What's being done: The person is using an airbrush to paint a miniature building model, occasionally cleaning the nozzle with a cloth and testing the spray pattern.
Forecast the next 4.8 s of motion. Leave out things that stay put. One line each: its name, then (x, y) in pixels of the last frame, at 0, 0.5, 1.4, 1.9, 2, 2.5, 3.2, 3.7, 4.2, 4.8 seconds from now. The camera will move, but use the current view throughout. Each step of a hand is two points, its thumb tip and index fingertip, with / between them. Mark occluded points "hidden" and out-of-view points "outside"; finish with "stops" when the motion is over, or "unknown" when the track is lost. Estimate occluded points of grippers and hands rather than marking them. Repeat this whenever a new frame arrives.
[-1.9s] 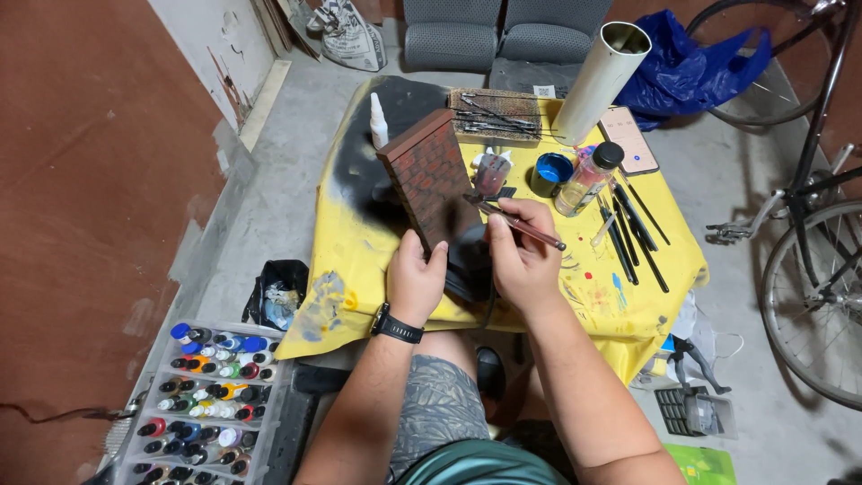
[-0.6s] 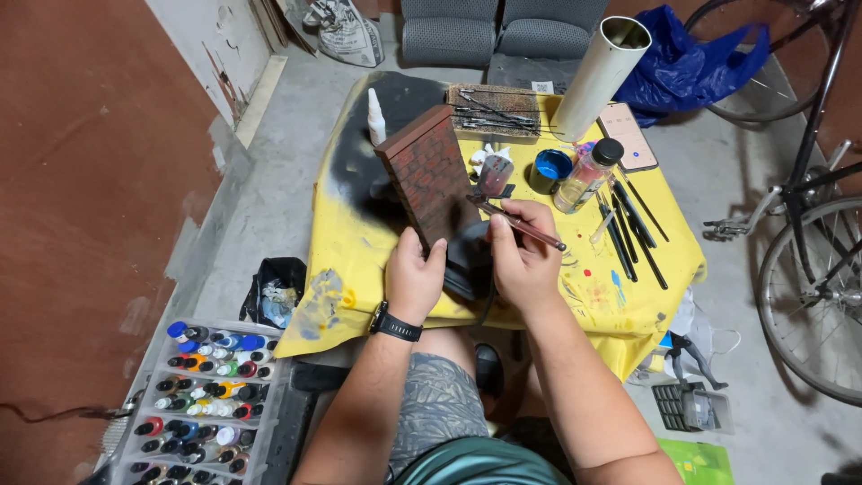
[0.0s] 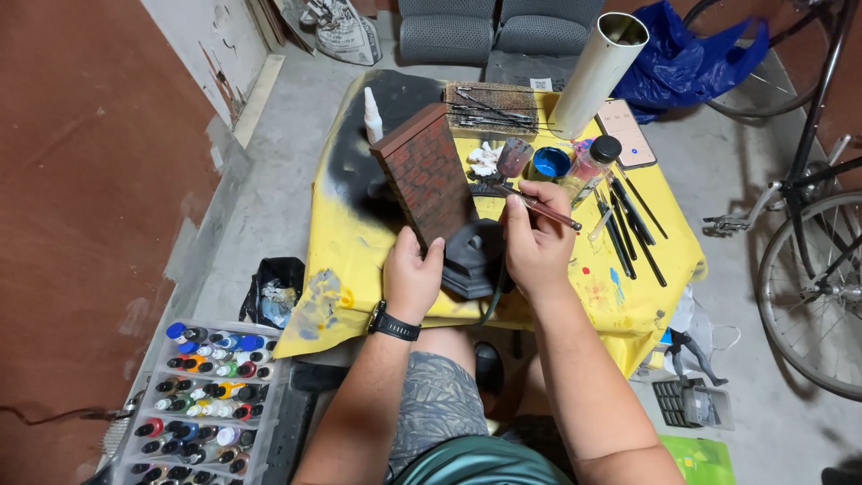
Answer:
red airbrush with paint cup: (529, 202) (540, 224) (542, 232) (525, 217) (520, 217) (517, 216) (492, 229) (476, 234) (470, 240) (496, 232)
left hand: (437, 241)/(422, 256) (416, 235)/(403, 242) (422, 248)/(407, 238) stops
right hand: (522, 197)/(527, 184) (533, 222)/(538, 202) (538, 229)/(543, 209) (515, 213)/(517, 198) (509, 214)/(512, 201) (506, 212)/(509, 201) (483, 228)/(488, 214) (466, 234)/(471, 223) (460, 241)/(465, 229) (486, 231)/(489, 219)

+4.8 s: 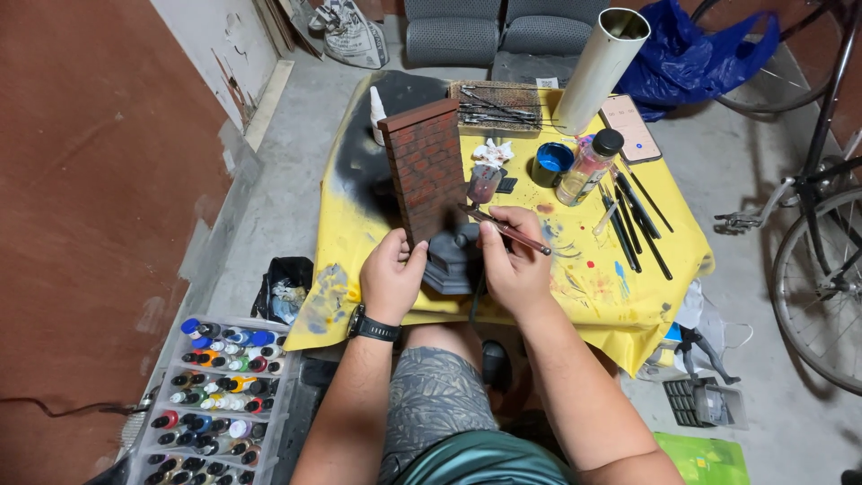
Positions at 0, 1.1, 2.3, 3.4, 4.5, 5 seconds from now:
red airbrush with paint cup: (498, 224) (516, 216) (493, 231) (500, 231) (555, 240) (564, 248)
left hand: (425, 246)/(411, 237) (425, 246)/(410, 236) (426, 245)/(411, 236) (425, 245)/(413, 238) (414, 232)/(403, 215) (406, 229)/(396, 223)
right hand: (488, 223)/(491, 211) (507, 214)/(510, 201) (485, 231)/(489, 221) (494, 229)/(496, 217) (549, 238)/(555, 218) (560, 249)/(566, 227)

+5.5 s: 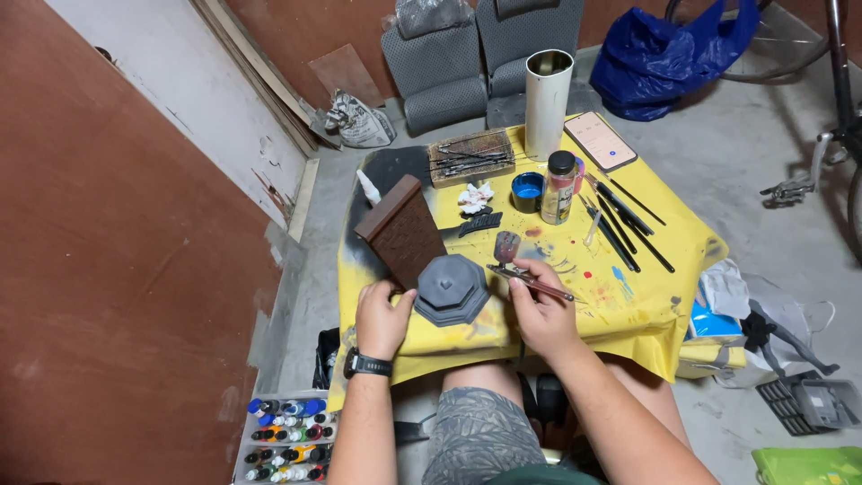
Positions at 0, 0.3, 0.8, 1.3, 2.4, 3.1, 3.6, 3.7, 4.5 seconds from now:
miniature brick wall model with gray octagonal base: (415, 249) (416, 252) (418, 249) (418, 249) (418, 249) (415, 246) (407, 250) (403, 251) (391, 244)
red airbrush with paint cup: (520, 276) (494, 287) (473, 298) (474, 295) (471, 303) (536, 285) (548, 284) (548, 283) (517, 288)
left hand: (411, 294)/(400, 292) (425, 305)/(412, 302) (432, 349)/(415, 328) (431, 351)/(415, 329) (426, 352)/(415, 329) (479, 297)/(464, 278) (444, 306)/(449, 285) (426, 311)/(438, 293) (424, 301)/(382, 281)
right hand: (518, 278)/(516, 261) (490, 288)/(487, 272) (466, 296)/(464, 286) (468, 292)/(466, 278) (468, 304)/(464, 289) (529, 284)/(531, 268) (541, 284)/(542, 269) (542, 284)/(542, 269) (512, 290)/(510, 275)

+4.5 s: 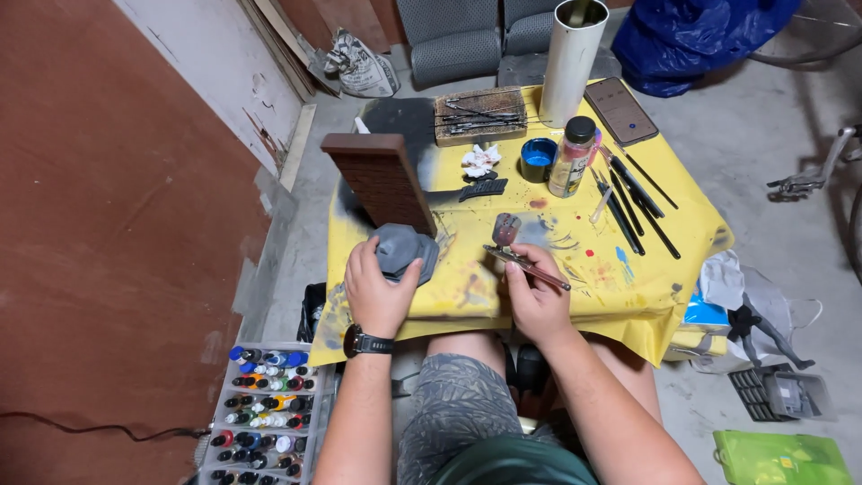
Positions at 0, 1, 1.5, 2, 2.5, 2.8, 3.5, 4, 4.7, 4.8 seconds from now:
red airbrush with paint cup: (519, 261) (472, 262) (475, 259) (476, 255) (471, 253) (475, 248) (471, 237) (469, 224) (467, 204) (490, 209)
left hand: (418, 265)/(377, 240) (393, 265)/(370, 235) (395, 269)/(371, 236) (398, 272)/(373, 237) (399, 275)/(373, 239) stops
right hand: (513, 262)/(514, 247) (468, 263)/(469, 252) (467, 260)/(470, 250) (466, 255)/(470, 244) (462, 253)/(464, 241) (466, 248)/(468, 235) (464, 236)/(467, 221) (458, 222)/(462, 210) (456, 203)/(462, 185) (483, 206)/(488, 189)

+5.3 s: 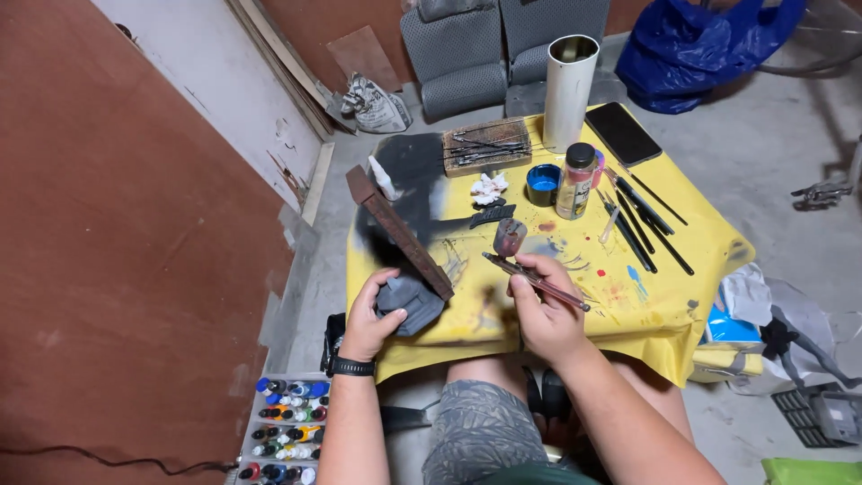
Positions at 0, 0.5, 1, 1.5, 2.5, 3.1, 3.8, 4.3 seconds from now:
miniature brick wall model with gray octagonal base: (401, 252) (414, 250) (401, 237) (417, 236) (422, 242) (407, 239) stops
red airbrush with paint cup: (525, 275) (543, 276) (545, 277) (557, 270) (506, 258) (450, 234) (447, 241) (456, 250)
left hand: (407, 311)/(397, 270) (417, 315)/(400, 270) (439, 300)/(404, 279) (498, 316)/(516, 300) (382, 202)/(387, 196) (373, 201)/(380, 184) stops
right hand: (520, 275)/(521, 258) (537, 277)/(539, 260) (539, 276)/(538, 260) (550, 269)/(553, 251) (496, 257)/(498, 239) (441, 229)/(440, 214) (437, 238)/(438, 224) (447, 249)/(448, 236)

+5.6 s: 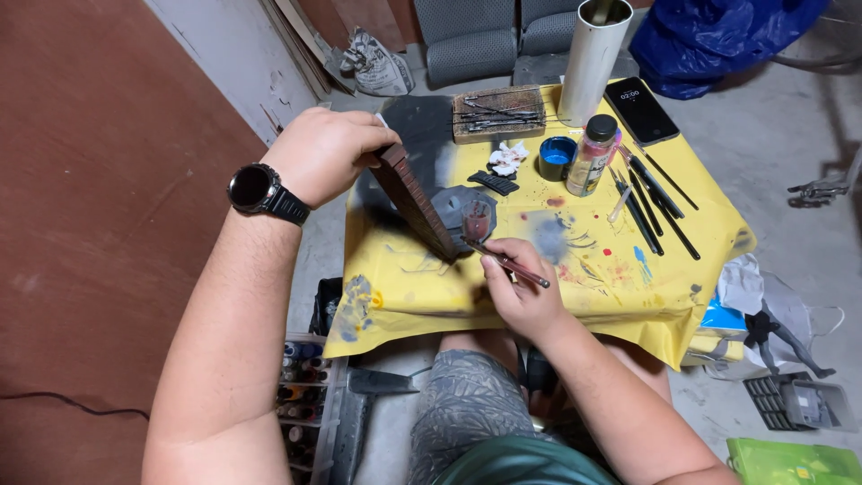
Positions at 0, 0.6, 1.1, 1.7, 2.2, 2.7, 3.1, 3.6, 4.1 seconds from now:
red airbrush with paint cup: (496, 256) (500, 275) (550, 297) (548, 294) (539, 292) (520, 280) stops
left hand: (382, 161)/(395, 144) (383, 160)/(397, 143) (381, 156)/(393, 159) (424, 266)/(438, 255) (524, 298)/(529, 305) (514, 284)/(520, 288) (515, 284)/(518, 288) (517, 280)/(520, 285) (515, 282)/(526, 285)
right hand: (483, 258)/(485, 246) (491, 277)/(492, 264) (536, 302)/(529, 288) (535, 307)/(525, 289) (527, 303)/(521, 274) (643, 110)/(679, 90) (613, 114)/(654, 100) (615, 113)/(656, 106) (678, 98)/(709, 108)

